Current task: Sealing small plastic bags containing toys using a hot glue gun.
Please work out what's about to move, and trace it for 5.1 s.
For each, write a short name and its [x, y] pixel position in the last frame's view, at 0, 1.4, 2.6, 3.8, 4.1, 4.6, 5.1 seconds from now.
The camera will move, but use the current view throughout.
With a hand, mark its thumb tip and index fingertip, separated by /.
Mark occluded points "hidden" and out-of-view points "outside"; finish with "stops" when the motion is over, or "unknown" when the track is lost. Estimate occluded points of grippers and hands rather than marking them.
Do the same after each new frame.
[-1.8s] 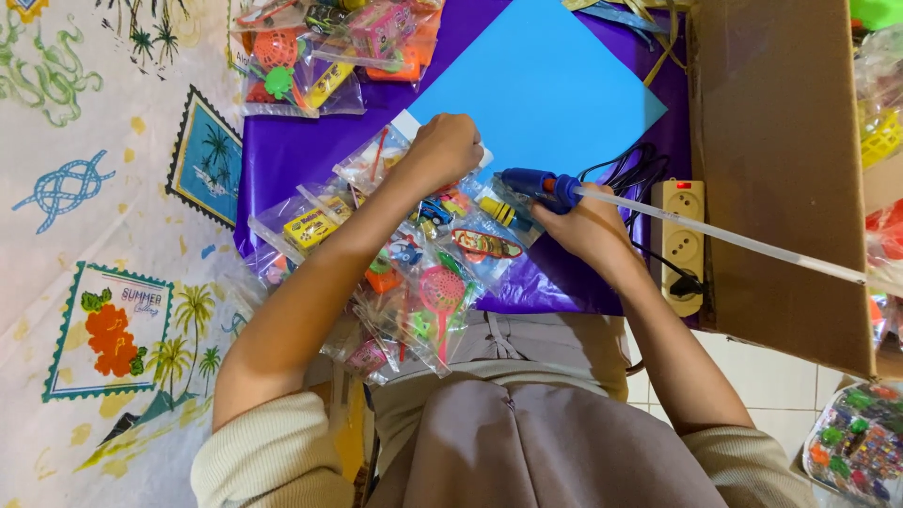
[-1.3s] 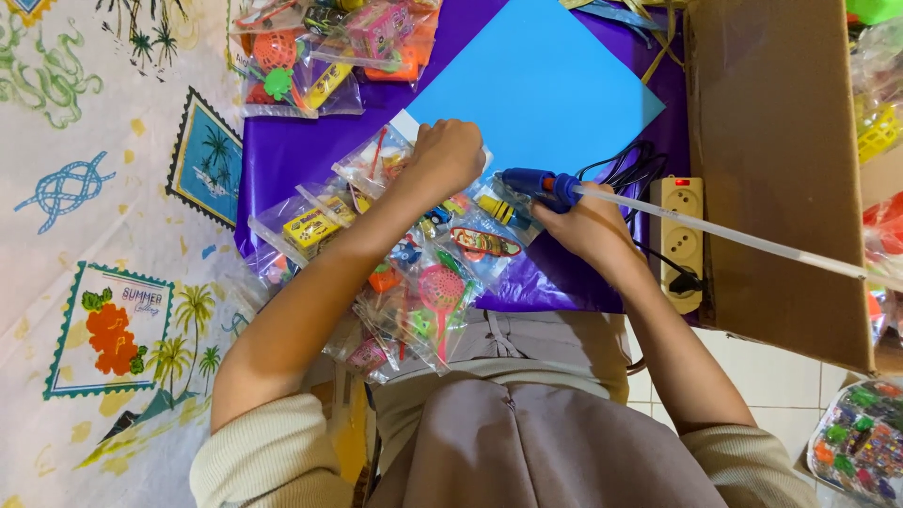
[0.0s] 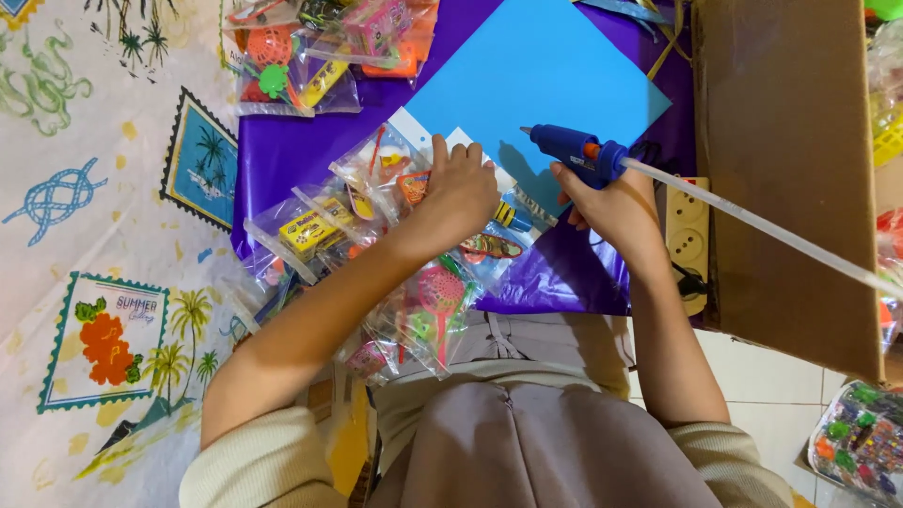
blue hot glue gun: [576, 150] [584, 186] [546, 198] stops
clear bag with orange box and blue toy car: [418, 190] [422, 182] [402, 176] stops
left hand: [490, 191]/[481, 176] [486, 190]/[487, 178] [487, 169]/[482, 180] stops
right hand: [558, 165]/[560, 202] [564, 202]/[567, 235] [531, 215]/[551, 217] [533, 214]/[551, 221] [531, 217]/[551, 223] [529, 216]/[556, 226] [533, 219]/[554, 215]

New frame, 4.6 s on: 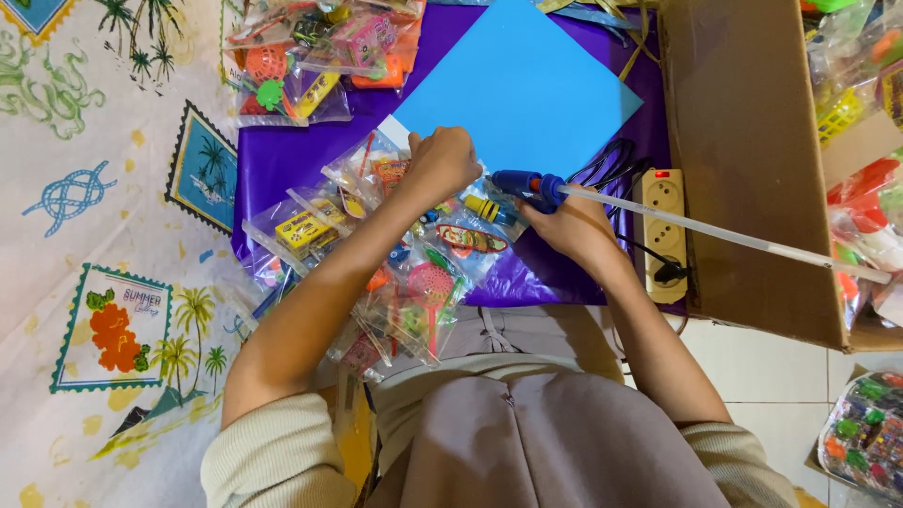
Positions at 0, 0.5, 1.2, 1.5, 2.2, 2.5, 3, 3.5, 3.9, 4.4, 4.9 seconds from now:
blue hot glue gun: [529, 186] [527, 185] [529, 186] [550, 147] [516, 104] [538, 111] [502, 126] [527, 171] [517, 174] stops
clear bag with orange box and blue toy car: [392, 176] [392, 176] [397, 178] [412, 187] [413, 180] [417, 179] [417, 181] [425, 191] [417, 199] stops
left hand: [474, 166]/[467, 179] [474, 166]/[468, 177] [476, 175]/[472, 183] [473, 203]/[475, 201] [492, 199]/[478, 189] [497, 201]/[478, 177] [495, 197]/[485, 172] [509, 249]/[494, 216] [437, 242]/[419, 205] [375, 261]/[356, 223] [390, 268]/[369, 238]
right hand: [513, 204]/[540, 214] [517, 206]/[538, 204] [522, 210]/[545, 208] [523, 160]/[543, 166] [500, 117]/[500, 159] [526, 129]/[510, 159] [537, 166]/[523, 125] [588, 211]/[572, 167] [553, 200]/[530, 160] [508, 197]/[492, 186] [511, 194]/[494, 193]

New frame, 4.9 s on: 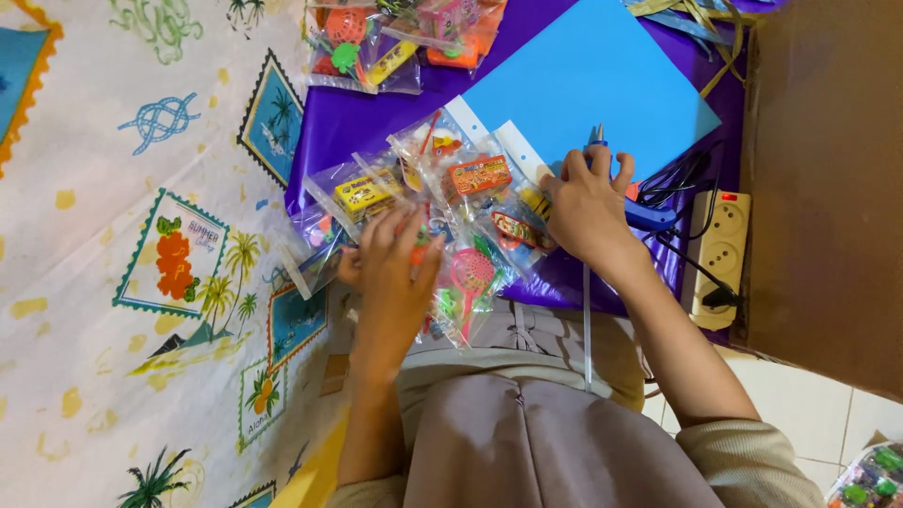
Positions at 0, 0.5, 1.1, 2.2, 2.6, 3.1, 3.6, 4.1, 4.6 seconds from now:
clear bag with orange box and blue toy car: [478, 179] [487, 162] [488, 166] [488, 175] [488, 175] [488, 175] [486, 179] [497, 140] [494, 183]
left hand: [447, 240]/[428, 207] [468, 217]/[459, 191] [417, 229]/[452, 178] [340, 261]/[325, 234] [337, 255]/[253, 232] [338, 254]/[245, 235] [345, 254]/[293, 226] [336, 249]/[305, 223] [330, 249]/[306, 223]
right hand: [566, 192]/[548, 189] [557, 187]/[539, 171] [556, 183]/[546, 180] [559, 191]/[546, 179] [562, 193]/[550, 186] [573, 190]/[560, 190] [533, 218]/[506, 210] [537, 187]/[518, 152] [549, 192]/[565, 195]

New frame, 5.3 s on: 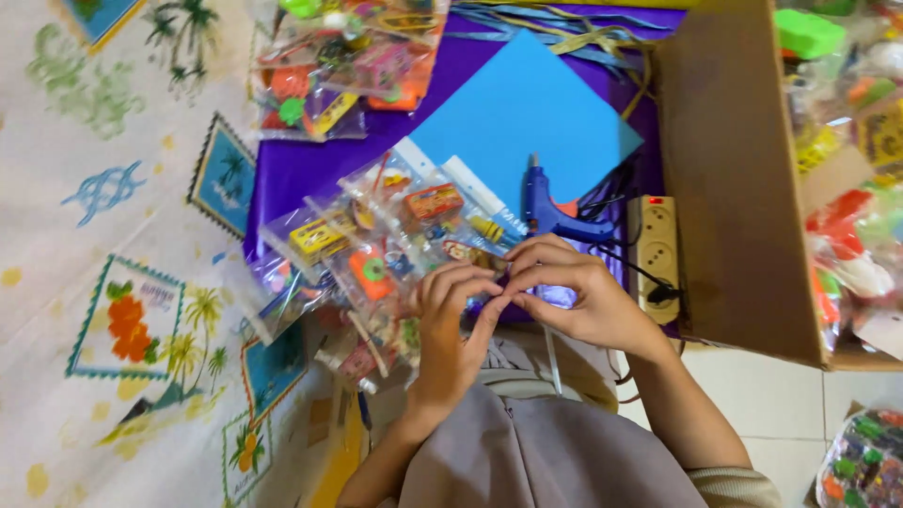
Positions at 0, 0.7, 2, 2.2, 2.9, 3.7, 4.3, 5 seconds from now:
clear bag with green and orange toy: [807, 34] [807, 34] [807, 34] [807, 34] [807, 34] [803, 89] [841, 182] [530, 207]
left hand: [511, 292]/[502, 288] [576, 256]/[569, 254] [673, 301]/[650, 294] [664, 293]/[650, 292] [656, 250]/[650, 254] [716, 145]/[740, 115] [774, 216]/[863, 157] [559, 222]/[529, 183]
right hand: [514, 298]/[507, 298] [690, 318]/[690, 296] [732, 312]/[712, 299] [730, 314]/[710, 294] [844, 230]/[829, 210] [789, 155]/[790, 128] [881, 210]/[859, 193] [583, 232]/[581, 229]

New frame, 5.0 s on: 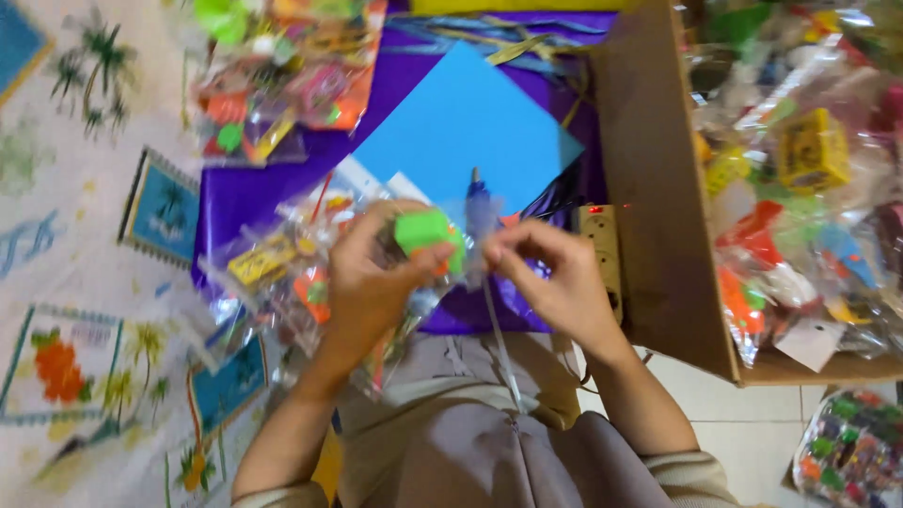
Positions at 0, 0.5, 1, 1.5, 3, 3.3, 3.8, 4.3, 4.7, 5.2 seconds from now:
blue hot glue gun: [481, 214] [481, 214] [481, 214] [481, 214] [432, 171] [430, 171] [425, 170] [429, 166] [428, 156] [431, 157]
clear bag with green and orange toy: [427, 237] [321, 343] [380, 400] [270, 392] [366, 205] [366, 200] [362, 204] [359, 203] [361, 204] [355, 198]
left hand: [451, 249]/[423, 214] [335, 308]/[298, 290] [422, 361]/[385, 324] [298, 353]/[268, 317] [378, 179]/[366, 169] [373, 176]/[367, 171] [373, 183]/[367, 188] [372, 179]/[373, 174] [364, 188]/[375, 174] [360, 182]/[365, 178]
right hand: [489, 252]/[485, 250] [412, 321]/[397, 302] [452, 367]/[448, 372] [514, 270]/[497, 221] [401, 175]/[415, 193] [397, 175]/[412, 187] [390, 172]/[412, 195] [397, 173]/[412, 193] [395, 160]/[402, 182] [396, 161]/[402, 180]

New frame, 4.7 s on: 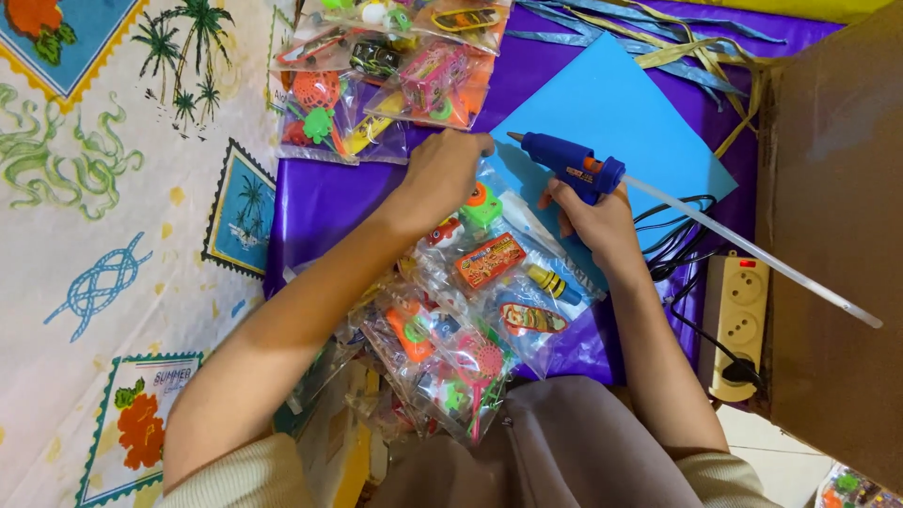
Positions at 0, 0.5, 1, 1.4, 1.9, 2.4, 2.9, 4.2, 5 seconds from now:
blue hot glue gun: [573, 164] [576, 167] [553, 177] [545, 170] [537, 169] stops
left hand: [470, 170]/[487, 156] [473, 166]/[481, 164] [484, 173]/[476, 186] stops
right hand: [552, 174]/[549, 201] [554, 176]/[549, 198] [535, 182]/[558, 210] [533, 175]/[554, 200] stops

